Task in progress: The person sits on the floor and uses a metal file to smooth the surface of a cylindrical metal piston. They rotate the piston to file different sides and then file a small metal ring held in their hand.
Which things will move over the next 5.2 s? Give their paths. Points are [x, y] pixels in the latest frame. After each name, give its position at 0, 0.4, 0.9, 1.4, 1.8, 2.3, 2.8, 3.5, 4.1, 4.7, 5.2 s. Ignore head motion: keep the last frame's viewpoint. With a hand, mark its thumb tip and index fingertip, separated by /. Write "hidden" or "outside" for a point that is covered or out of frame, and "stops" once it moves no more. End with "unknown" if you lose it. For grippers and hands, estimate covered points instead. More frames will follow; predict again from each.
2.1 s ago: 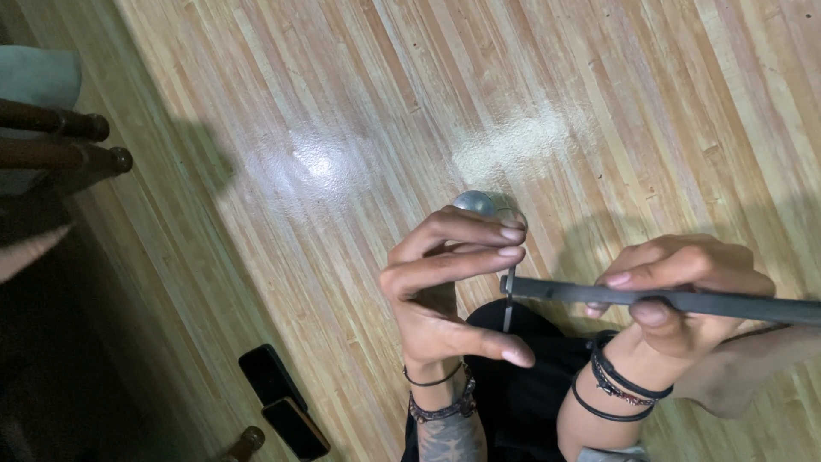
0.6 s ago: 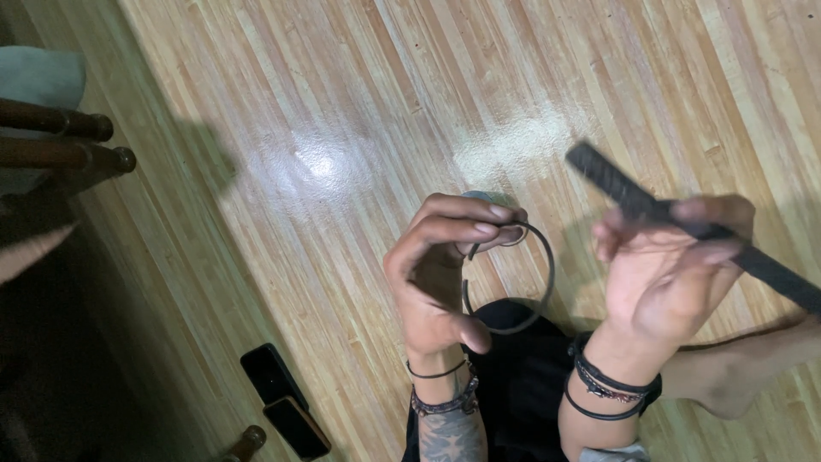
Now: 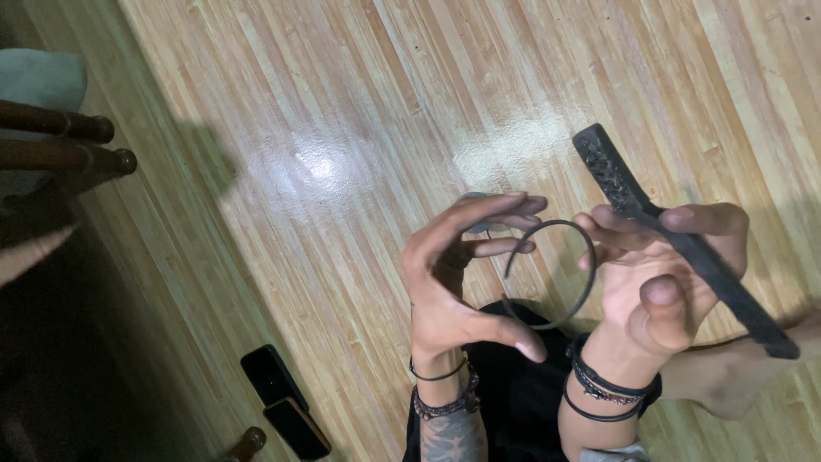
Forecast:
black long-handled wire brush: [684, 241] [683, 240] [693, 272] [692, 278] [695, 299] [700, 269] [738, 239] [676, 281] [668, 302] [678, 265] [714, 262]
thin metal piston ring: [549, 275] [526, 276] [531, 269] [532, 270] [539, 276] [542, 286] [539, 303] [509, 333] [517, 309] [526, 318] [563, 282]
left hand: [535, 359]/[514, 197] [532, 341]/[521, 207] [551, 328]/[525, 215] [553, 332]/[527, 218] [550, 337]/[538, 225] [558, 352]/[543, 244] [528, 370]/[542, 217] [445, 387]/[523, 267] [446, 352]/[527, 235] [464, 370]/[537, 252] [543, 349]/[566, 233]
right hand: [658, 284]/[671, 224] [709, 277]/[703, 211] [684, 288]/[663, 280] [688, 289]/[662, 289] [685, 312]/[661, 313] [703, 281]/[676, 273] [752, 249]/[725, 242] [683, 298]/[665, 295] [664, 319]/[652, 321] [694, 277]/[676, 273] [714, 277]/[700, 256]

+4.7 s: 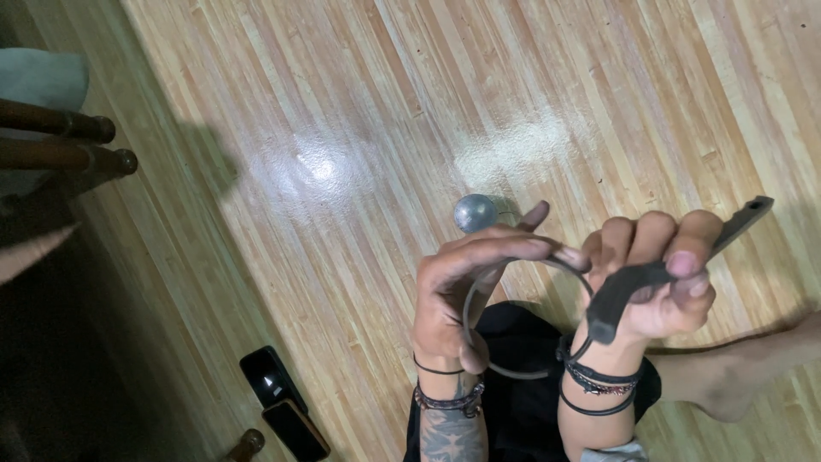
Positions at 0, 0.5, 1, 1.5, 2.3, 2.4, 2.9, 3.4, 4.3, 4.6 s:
black long-handled wire brush: [677, 266] [712, 263] [655, 303] [647, 337] [696, 347] [710, 333] [703, 319] [662, 296] [660, 282] [673, 284]
thin metal piston ring: [529, 317] [565, 281] [556, 297] [554, 294] [549, 326] [532, 333] [520, 335] [526, 283] [533, 286] [523, 288]
left hand: [467, 369]/[539, 252] [545, 348]/[568, 233] [550, 364]/[554, 240] [563, 363]/[557, 235] [536, 399]/[550, 269] [518, 396]/[532, 273] [514, 414]/[515, 282] [527, 357]/[518, 230] [516, 327]/[542, 189] [518, 349]/[508, 190]
right hand: [693, 278]/[676, 274] [713, 278]/[698, 257] [655, 312]/[653, 287] [635, 341]/[631, 325] [679, 355]/[662, 353] [687, 338]/[677, 335] [674, 324]/[668, 324] [658, 328]/[653, 296] [647, 297]/[644, 272] [647, 278]/[632, 262]

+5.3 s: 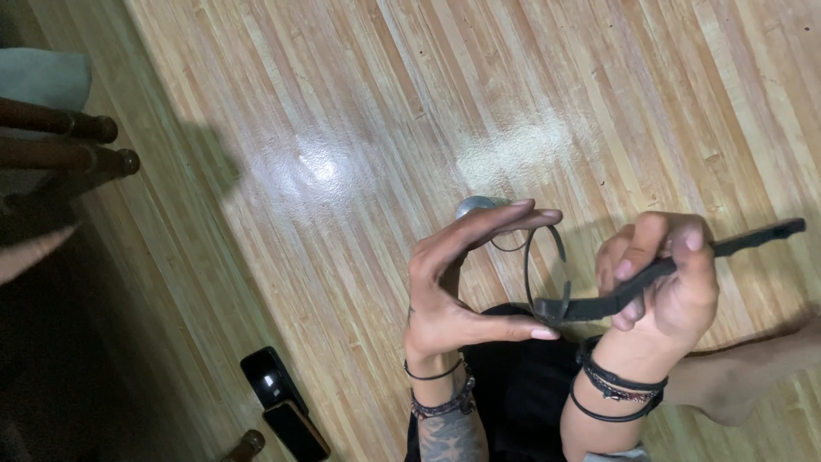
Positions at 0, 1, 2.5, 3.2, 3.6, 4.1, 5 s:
black long-handled wire brush: [670, 266] [685, 244] [686, 266] [679, 272] [679, 262] [677, 267] [691, 262]
thin metal piston ring: [546, 276] [538, 262] [543, 262] [532, 250] [536, 253] [528, 244] [535, 248]
left hand: [560, 338]/[527, 204] [552, 335]/[479, 173] [554, 306]/[504, 164] [535, 290]/[512, 179] [539, 291]/[520, 181] [530, 283]/[510, 179] [538, 287]/[522, 185]
right hand: [691, 232]/[629, 277] [661, 258]/[640, 242] [661, 268]/[655, 253] [638, 269]/[636, 258] [652, 257]/[645, 243] [636, 261]/[631, 245] [672, 258]/[661, 244]

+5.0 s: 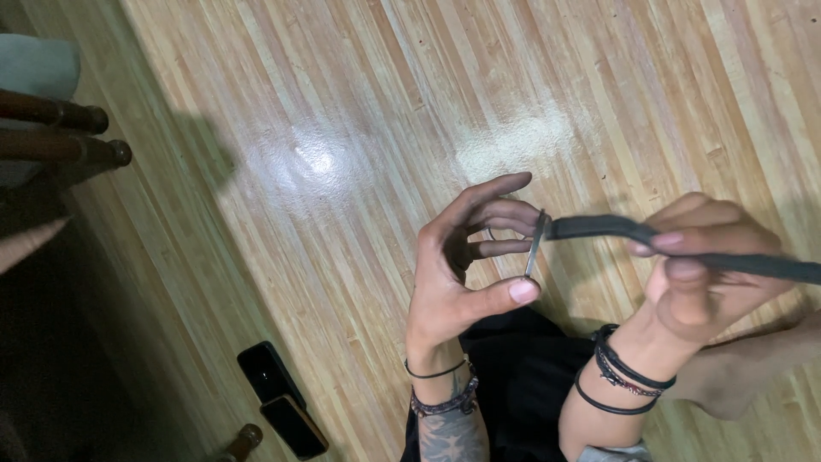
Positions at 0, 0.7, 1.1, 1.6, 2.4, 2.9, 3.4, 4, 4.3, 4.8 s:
black long-handled wire brush: [695, 259] [703, 236] [705, 250] [684, 293] [662, 305] [681, 290] [662, 306] [737, 212] [744, 216] [750, 216]
thin metal piston ring: [538, 245] [493, 254] [521, 272] [527, 290] [533, 292] [525, 305] [528, 307] [531, 238] [522, 241] [517, 227]
gray metal piston: [479, 202] [479, 202] [479, 202] [479, 202] [479, 202] [479, 202] [479, 202] [479, 202] [479, 202] [498, 211]
left hand: [540, 285]/[524, 179] [451, 243]/[531, 214] [501, 297]/[541, 222] [532, 356]/[532, 256] [552, 354]/[552, 271] [540, 368]/[543, 288] [542, 374]/[548, 295] [546, 270]/[548, 204] [523, 266]/[538, 213] [493, 246]/[491, 183]
right hand: [677, 255]/[664, 241] [721, 244]/[681, 227] [727, 263]/[700, 249] [664, 290]/[645, 288] [617, 313]/[604, 301] [639, 292]/[633, 274] [602, 308]/[608, 298] [750, 182]/[719, 206] [738, 174]/[707, 202] [740, 173]/[709, 196]

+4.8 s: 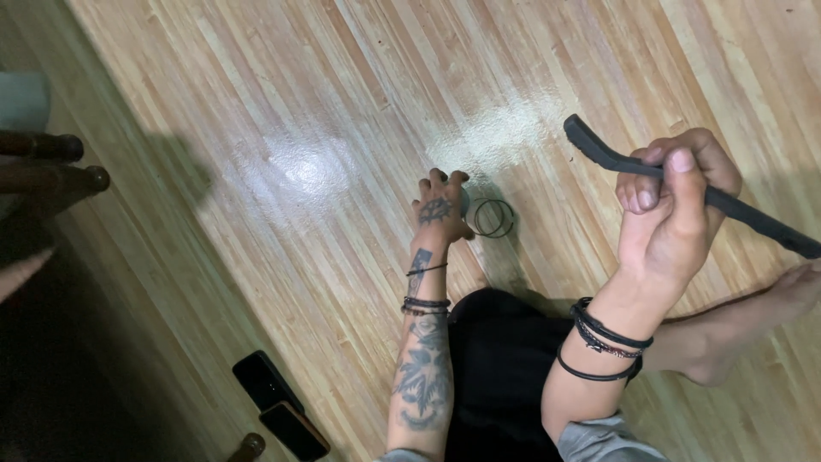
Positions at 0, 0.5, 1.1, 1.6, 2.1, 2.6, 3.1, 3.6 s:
black long-handled wire brush: [693, 187] [711, 178] [679, 222] [686, 234] [695, 201] [698, 190] [679, 216] [704, 224]
gray metal piston: [455, 204] [548, 214] [443, 225] [506, 222] [477, 220] [482, 245] [511, 202] hidden
left hand: [472, 239]/[465, 177] [515, 240]/[497, 157] [502, 227]/[553, 166] [508, 251]/[551, 167] [515, 238]/[558, 170] [462, 230]/[555, 151] [497, 203]/[543, 164] [508, 216]/[544, 194]
right hand: [678, 147]/[655, 171] [685, 165]/[687, 149] [633, 254]/[626, 238] [614, 265]/[615, 241] [649, 226]/[647, 208] [648, 207]/[648, 199] [607, 249]/[603, 235] [662, 236]/[665, 224]

